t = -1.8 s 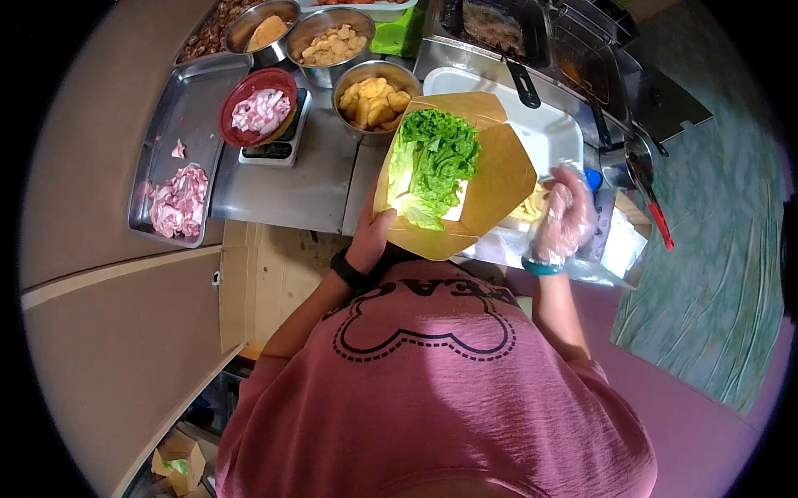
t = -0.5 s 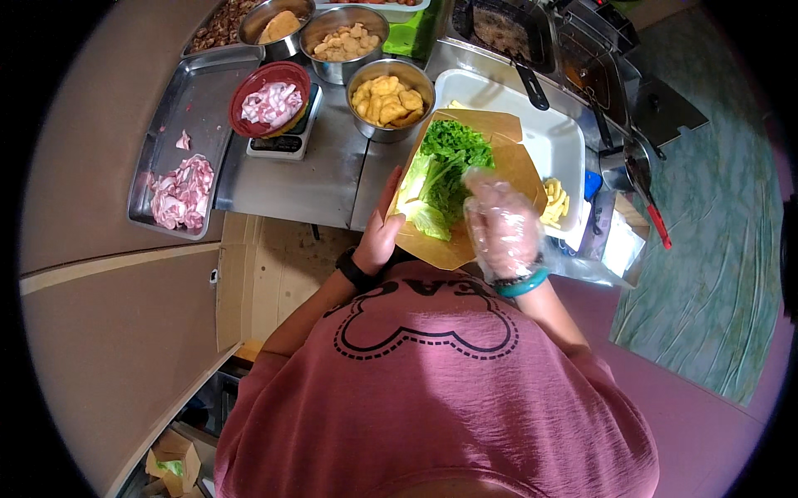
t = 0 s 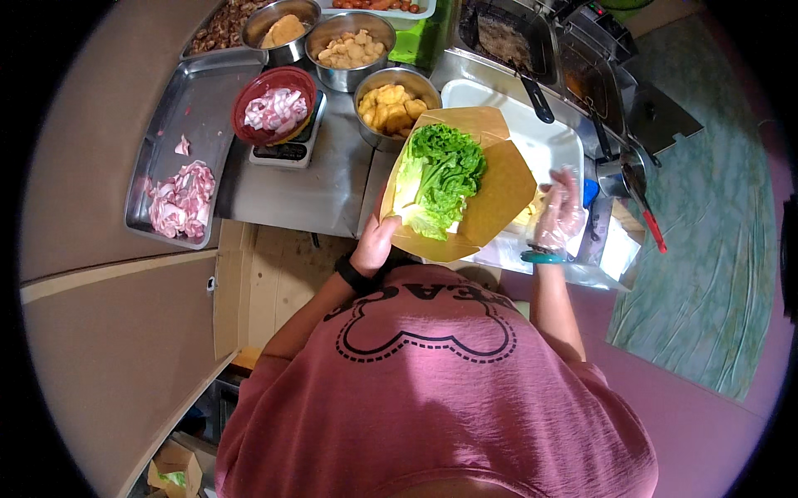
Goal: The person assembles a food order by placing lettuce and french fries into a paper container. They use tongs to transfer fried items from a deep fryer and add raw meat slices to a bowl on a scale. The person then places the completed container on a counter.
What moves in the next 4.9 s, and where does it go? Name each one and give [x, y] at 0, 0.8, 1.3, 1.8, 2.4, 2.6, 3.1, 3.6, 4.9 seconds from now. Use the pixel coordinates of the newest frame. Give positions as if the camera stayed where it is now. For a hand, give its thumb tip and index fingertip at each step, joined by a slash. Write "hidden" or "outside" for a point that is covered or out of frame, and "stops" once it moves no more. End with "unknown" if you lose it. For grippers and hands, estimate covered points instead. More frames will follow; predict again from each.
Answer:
brown paper takeout box with lettuce: [456, 183] [448, 178] [437, 162] [424, 133] [425, 133] [428, 135] [431, 137] [430, 138] [443, 129]
wire fryer basket with black handle: [504, 44] [504, 44] [504, 44] [507, 39] [518, 32] [517, 31] [516, 32] [537, 10] [517, 36]
fried mix of fries, meat and sausage: [504, 44] [504, 44] [504, 44] [509, 41] [519, 37] [518, 37] [517, 37] [533, 14] [516, 43]
left hand: [398, 219]/[399, 186] [393, 206]/[400, 194] [387, 199]/[391, 191] [383, 182]/[386, 177] [388, 179]/[390, 174] [394, 188]/[395, 176] [396, 181]/[401, 177] [392, 182]/[391, 172] [406, 167]/[402, 155]
right hand: [556, 187]/[564, 170] [504, 201]/[510, 185] [542, 130]/[526, 127] [509, 84]/[501, 84] [511, 113]/[503, 109] [512, 115]/[502, 110] [512, 115]/[504, 111] [543, 100]/[529, 95] [550, 105]/[534, 100]

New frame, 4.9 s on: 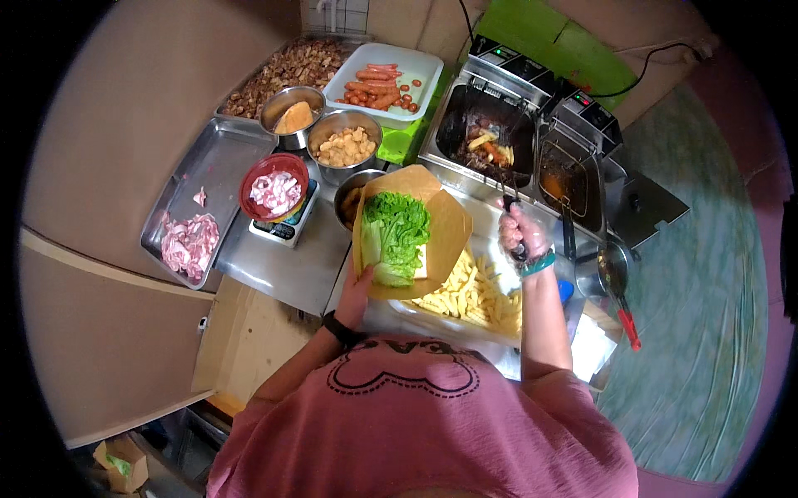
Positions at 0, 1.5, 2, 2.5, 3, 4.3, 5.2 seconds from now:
brown paper takeout box with lettuce: [409, 232] [416, 226] [416, 227] [416, 231] [414, 249] [410, 255] [421, 245]
wire fryer basket with black handle: [490, 139] [490, 129] [500, 127] [480, 150] [428, 187] [416, 190] [489, 132]
fried mix of fries, meat and sausage: [486, 148] [484, 132] [491, 138] [490, 170] [429, 228] [415, 237] [409, 254]
right hand: [513, 209]/[499, 204] [510, 213]/[495, 208] [517, 221]/[503, 215] [479, 299]/[482, 282] [467, 302]/[479, 283] [484, 298]/[484, 280] [553, 191]/[532, 181]

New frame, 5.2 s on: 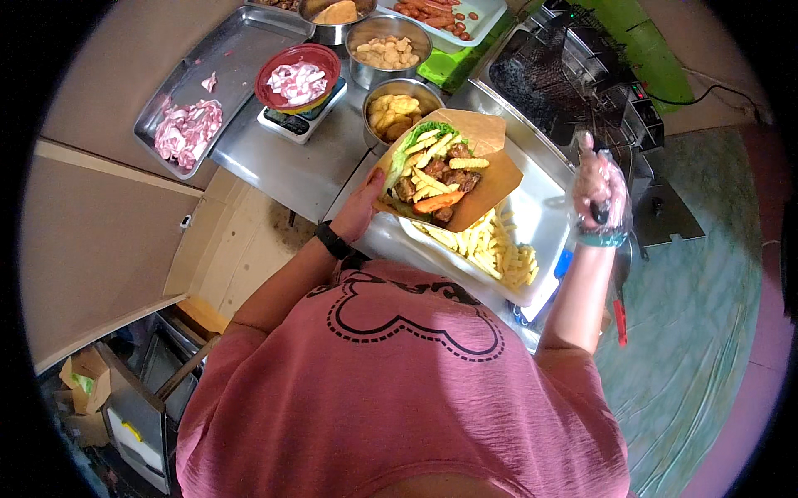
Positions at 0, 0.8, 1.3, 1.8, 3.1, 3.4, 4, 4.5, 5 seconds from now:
brown paper takeout box with lettuce: [449, 169] [449, 167] [444, 166] [451, 167] [401, 185] [271, 222] [134, 435] [127, 426] [130, 428]
wire fryer basket with black handle: [564, 77] [549, 71] [541, 72] [541, 72] [541, 72] [541, 72] hidden hidden hidden
fried mix of fries, meat and sausage: [436, 174] [431, 166] [423, 159] [431, 143] [396, 182] [236, 287] [125, 452] [120, 437] [124, 441]
left hand: [380, 168]/[396, 165] [385, 175]/[397, 164] [386, 174]/[397, 165] [389, 170]/[397, 159] [331, 224]/[336, 205] [245, 261]/[260, 231] [162, 443]/[157, 427] [142, 431]/[147, 420] [187, 269]/[193, 258]
right hand: [606, 159]/[585, 142] [588, 104]/[566, 87] [567, 181]/[550, 178] [398, 194]/[410, 190] [577, 227]/[575, 213] [490, 192]/[486, 170] [288, 191]/[287, 179] [265, 187]/[266, 174] [376, 199]/[376, 197]

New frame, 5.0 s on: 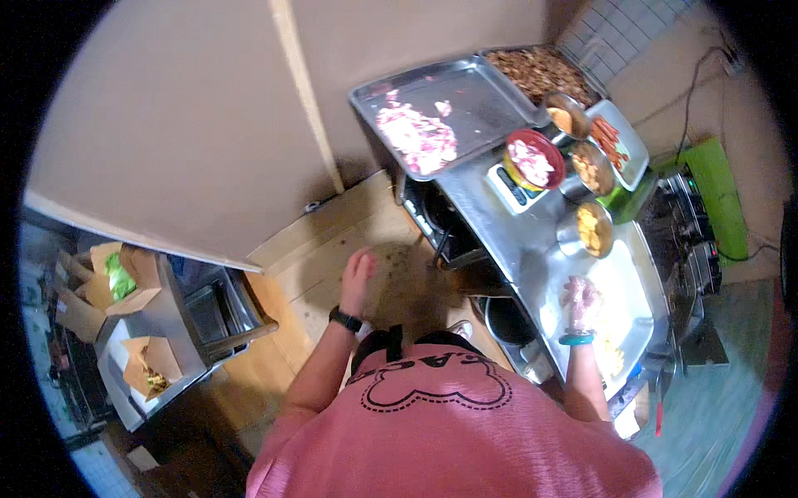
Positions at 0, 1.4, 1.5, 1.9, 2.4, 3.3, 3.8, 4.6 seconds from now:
wire fryer basket with black handle: hidden [682, 233] [681, 233] [674, 243] [662, 233] [658, 231] stops
red and yellow plastic bowl: [534, 159] [680, 192] [691, 208] [686, 213] [534, 148] [528, 159] stops
portion of raw meat slices: [530, 161] [651, 179] [661, 205] [646, 235] stops
left hand: [365, 257]/[369, 250] [655, 171]/[671, 155] [669, 194]/[689, 185] [668, 202]/[684, 183] [511, 154]/[505, 145] [502, 212]/[508, 192] [499, 205]/[507, 193] [541, 270]/[546, 259]
right hand: [576, 281]/[571, 280] [656, 270]/[653, 262] [655, 271]/[652, 262] [652, 277]/[649, 268] [658, 282]/[644, 273] [655, 279]/[646, 269] [657, 277]/[649, 267] [655, 273]/[644, 272]

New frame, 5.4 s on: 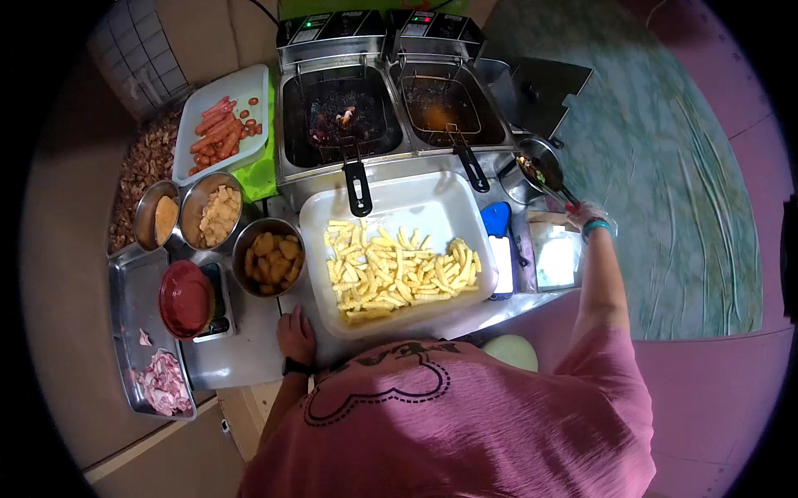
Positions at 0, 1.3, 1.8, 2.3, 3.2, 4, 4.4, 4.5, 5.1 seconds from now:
red-handled metal tongs: [552, 187] [377, 130] [371, 115] [373, 116] [376, 118] [365, 122] [385, 123] [385, 119] [371, 127]
portion of raw meat slices: [343, 118] [327, 111] [326, 107] hidden hidden hidden hidden hidden hidden
left hand: [303, 322]/[298, 308] [311, 321]/[304, 310] [311, 318]/[304, 308] [320, 309]/[315, 309] [313, 317]/[307, 308] stops
right hand: [567, 214]/[578, 211] [417, 132]/[425, 118] [397, 126]/[409, 113] [395, 121]/[400, 113] [407, 125]/[413, 114] [390, 128]/[399, 116] [430, 120]/[428, 107] [416, 121]/[419, 105] [417, 128]/[421, 118]

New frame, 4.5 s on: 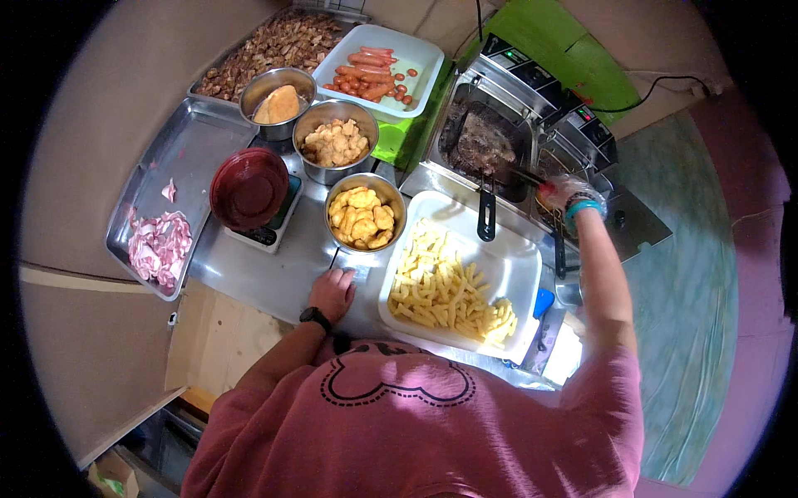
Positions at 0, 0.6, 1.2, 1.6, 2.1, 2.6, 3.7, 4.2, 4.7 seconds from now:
red-handled metal tongs: [524, 174] [514, 174] [499, 165] [524, 161] [524, 174] [517, 157] [512, 172] [518, 156] [521, 173]
right hand: [545, 194]/[552, 182] [547, 200]/[550, 193] [524, 192]/[533, 185] [540, 193]/[546, 185] [553, 199]/[559, 189] [531, 180]/[541, 178] [530, 193]/[533, 180] [533, 184]/[541, 179] [554, 200]/[556, 192]

